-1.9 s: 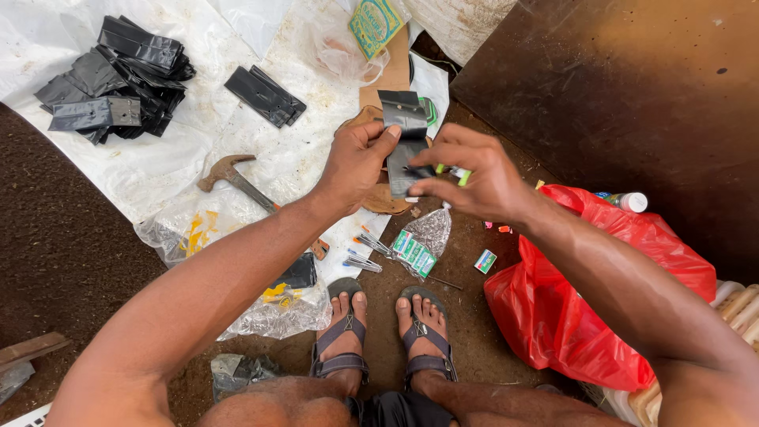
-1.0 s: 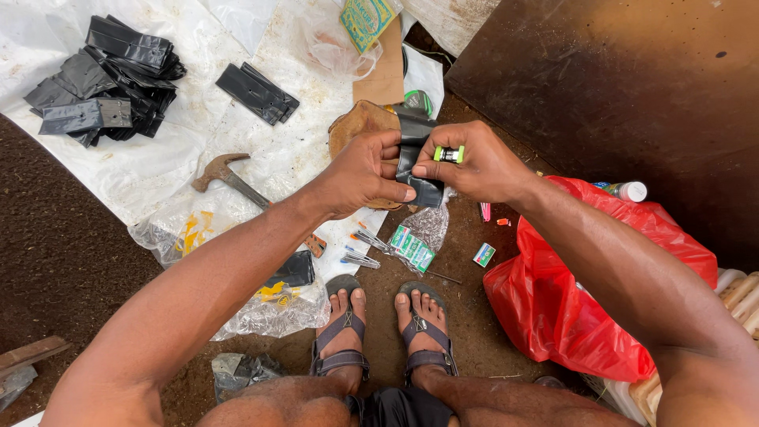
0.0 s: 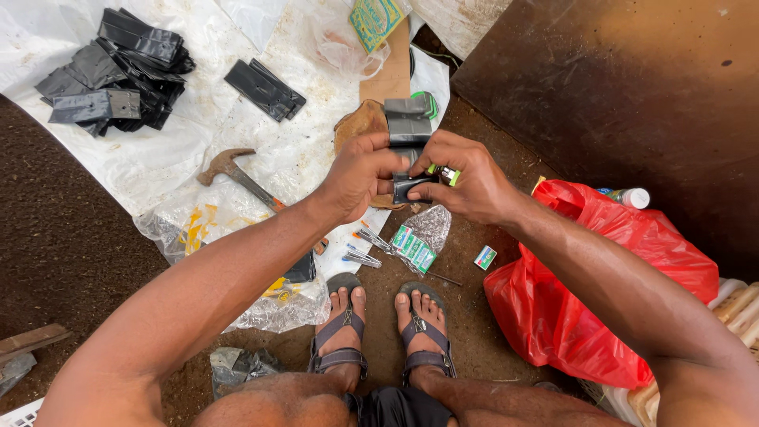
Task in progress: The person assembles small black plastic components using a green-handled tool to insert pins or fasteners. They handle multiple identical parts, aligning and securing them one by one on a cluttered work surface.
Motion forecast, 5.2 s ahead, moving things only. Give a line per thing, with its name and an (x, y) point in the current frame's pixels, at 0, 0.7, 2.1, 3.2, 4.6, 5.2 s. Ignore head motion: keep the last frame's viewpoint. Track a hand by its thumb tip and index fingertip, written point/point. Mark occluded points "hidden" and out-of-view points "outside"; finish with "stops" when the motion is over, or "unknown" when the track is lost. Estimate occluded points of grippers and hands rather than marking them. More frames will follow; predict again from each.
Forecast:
stack of black plastic bags: (409, 145) (421, 155) (413, 147) (412, 151) (415, 155) (411, 150)
small green stapler: (444, 173) (447, 158) (448, 163) (448, 174) (452, 160) (459, 165)
left hand: (402, 158)/(414, 149) (414, 204)/(429, 155) (410, 198)/(423, 147) (409, 199)/(422, 152) (400, 194)/(418, 155) (411, 182)/(418, 148)
right hand: (412, 198)/(418, 175) (420, 178)/(426, 175) (418, 180)/(419, 173) (421, 192)/(425, 178) (423, 164)/(420, 153) (427, 178)/(431, 168)

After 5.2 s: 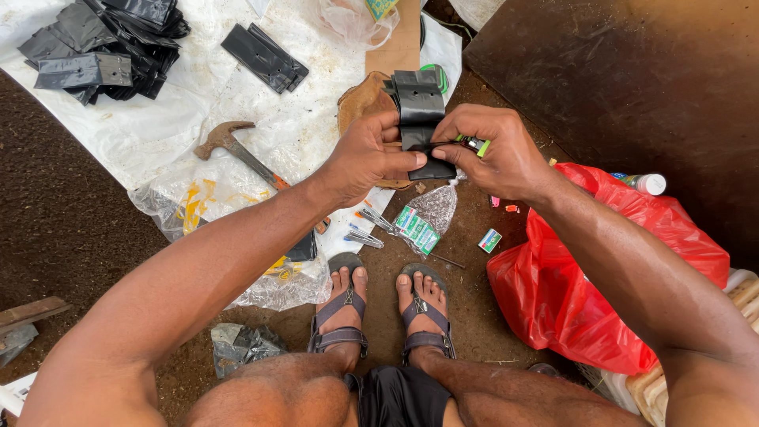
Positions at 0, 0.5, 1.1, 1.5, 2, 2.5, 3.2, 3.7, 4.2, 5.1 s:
stack of black plastic bags: (422, 126) (434, 145) (407, 127) (428, 129) (432, 142) (407, 134) (426, 135) (430, 159) (407, 134) (427, 131)
small green stapler: (473, 144) (491, 117) (451, 192) (470, 147) (473, 132) (449, 199) (465, 156) (479, 128) (476, 135) (470, 148)
left hand: (420, 160)/(429, 125) (421, 188)/(440, 144) (403, 120)/(417, 128) (420, 174)/(436, 131) (417, 190)/(443, 139) (401, 122)/(413, 132) (418, 186)/(435, 140) (410, 201)/(440, 161) (401, 127)/(412, 136) (415, 182)/(438, 137)
right hand: (438, 156)/(442, 146) (453, 124)/(459, 126) (427, 180)/(421, 166) (435, 176)/(443, 168) (438, 145)/(450, 137) (421, 199)/(417, 171) (435, 192)/(448, 178) (444, 142)/(459, 135) (426, 189)/(417, 177) (435, 169)/(442, 170)

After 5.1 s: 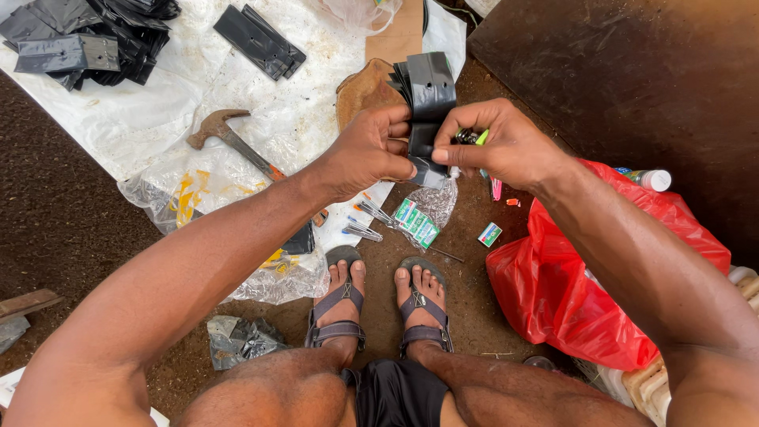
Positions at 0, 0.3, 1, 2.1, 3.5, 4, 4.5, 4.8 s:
stack of black plastic bags: (427, 119) (428, 132) (410, 118) (413, 127) (415, 128) (423, 122) (430, 135) (420, 129)
small green stapler: (471, 136) (470, 130) (457, 183) (470, 166) (482, 160) (470, 150) (480, 121) (492, 137)
left hand: (414, 171)/(438, 125) (420, 181)/(439, 132) (405, 117)/(417, 126) (409, 118)/(417, 136) (410, 121)/(421, 131) (405, 160)/(426, 128) (412, 186)/(434, 146) (410, 128)/(420, 135)
right hand: (434, 158)/(442, 159) (438, 139)/(450, 133) (425, 173)/(424, 163) (420, 169)/(429, 145) (430, 163)/(438, 132) (436, 171)/(445, 164) (443, 135)/(460, 132) (449, 123)/(460, 109)

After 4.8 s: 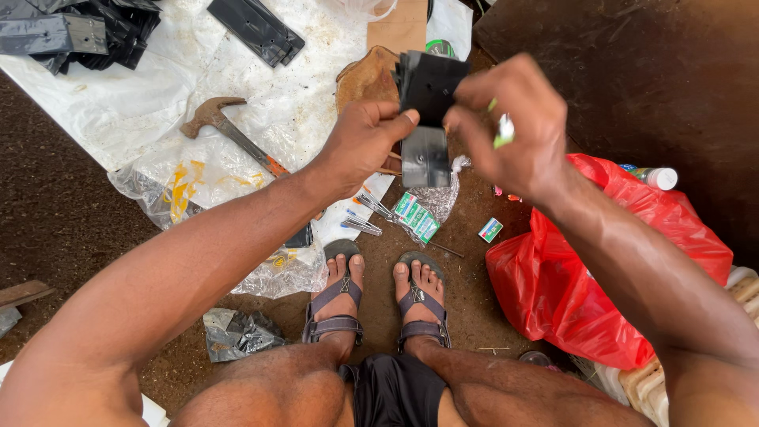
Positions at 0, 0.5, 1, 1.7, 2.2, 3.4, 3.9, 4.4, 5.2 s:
stack of black plastic bags: (427, 119) (429, 108) (434, 124) (418, 105) (434, 107) (424, 102) (439, 110) (427, 107) (440, 110)
small green stapler: (503, 128) (473, 146) (478, 128) (468, 161) (483, 139) (473, 169) (487, 130) (497, 163) (481, 137)
left hand: (415, 117)/(426, 125) (415, 145)/(434, 115) (414, 174)/(441, 125) (412, 118)/(424, 115) (423, 157)/(442, 113) (421, 138)/(432, 106) (422, 166)/(442, 115) (415, 150)/(432, 113) (429, 175)/(443, 123)
right hand: (458, 113)/(470, 99) (435, 165)/(444, 155) (445, 149)/(463, 139) (442, 156)/(432, 142) (445, 164)/(451, 156) (447, 160)/(434, 140) (452, 155)/(461, 152) (441, 161)/(449, 142) (442, 166)/(451, 160)

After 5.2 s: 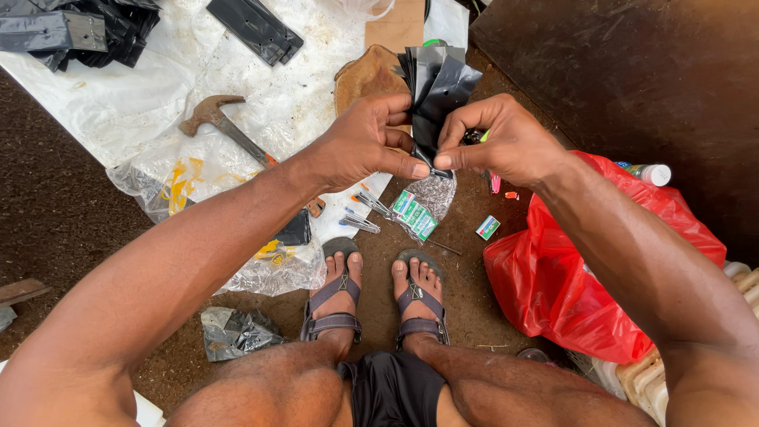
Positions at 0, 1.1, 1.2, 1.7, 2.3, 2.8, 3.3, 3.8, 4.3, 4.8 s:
stack of black plastic bags: (435, 109) (430, 105) (429, 103) (428, 106) (431, 105) (431, 115) (425, 106) (422, 103) (426, 111) (426, 124)
small green stapler: (477, 136) (503, 142) (476, 140) (474, 132) (478, 145) (510, 95) (473, 136) (472, 135) (478, 136) (494, 84)
left hand: (425, 175)/(439, 123) (416, 155)/(429, 109) (416, 155)/(427, 108) (415, 161)/(431, 110) (428, 159)/(436, 108) (416, 168)/(434, 123) (427, 160)/(430, 115) (421, 152)/(428, 110) (417, 161)/(426, 112) (422, 144)/(431, 125)
right hand: (438, 166)/(447, 159) (443, 140)/(452, 126) (431, 167)/(441, 133) (436, 136)/(434, 128) (435, 147)/(441, 138) (477, 76)/(482, 67) (425, 160)/(430, 152) (433, 175)/(429, 133) (435, 140)/(438, 131) (449, 80)/(460, 72)

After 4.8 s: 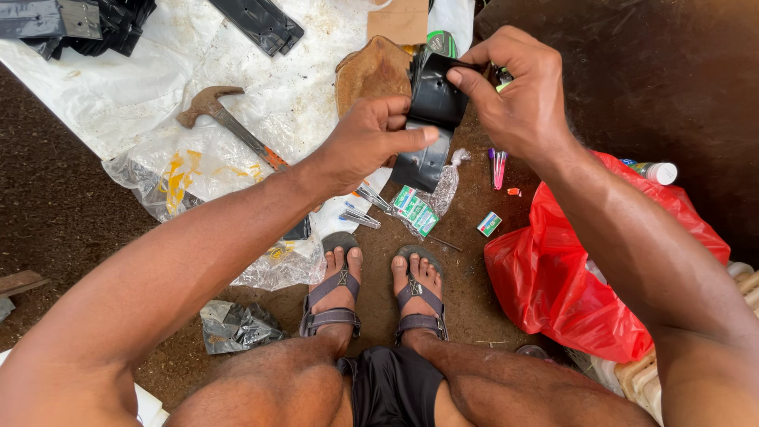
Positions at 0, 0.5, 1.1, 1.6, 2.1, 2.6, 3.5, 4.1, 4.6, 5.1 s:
stack of black plastic bags: (431, 119) (401, 82) (387, 68) (399, 75) (404, 79) (413, 82) (413, 82) (405, 85) (406, 84) (410, 80)
small green stapler: (502, 78) (457, 127) (466, 155) (451, 158) (440, 163) (444, 151) (443, 147) (452, 142) (451, 139) (431, 152)
left hand: (426, 138)/(435, 119) (406, 94)/(407, 84) (401, 100)/(394, 64) (408, 102)/(404, 75) (414, 108)/(406, 81) (421, 114)/(415, 88) (424, 116)/(414, 96) (414, 116)/(408, 93) (416, 116)/(408, 95) (418, 109)/(410, 89)
right hand: (455, 73)/(467, 65) (426, 129)/(430, 134) (458, 172)/(446, 118) (445, 169)/(439, 135) (449, 152)/(429, 143) (450, 138)/(430, 133) (444, 132)/(434, 132) (457, 125)/(442, 121) (457, 123)/(443, 124) (434, 140)/(419, 133)

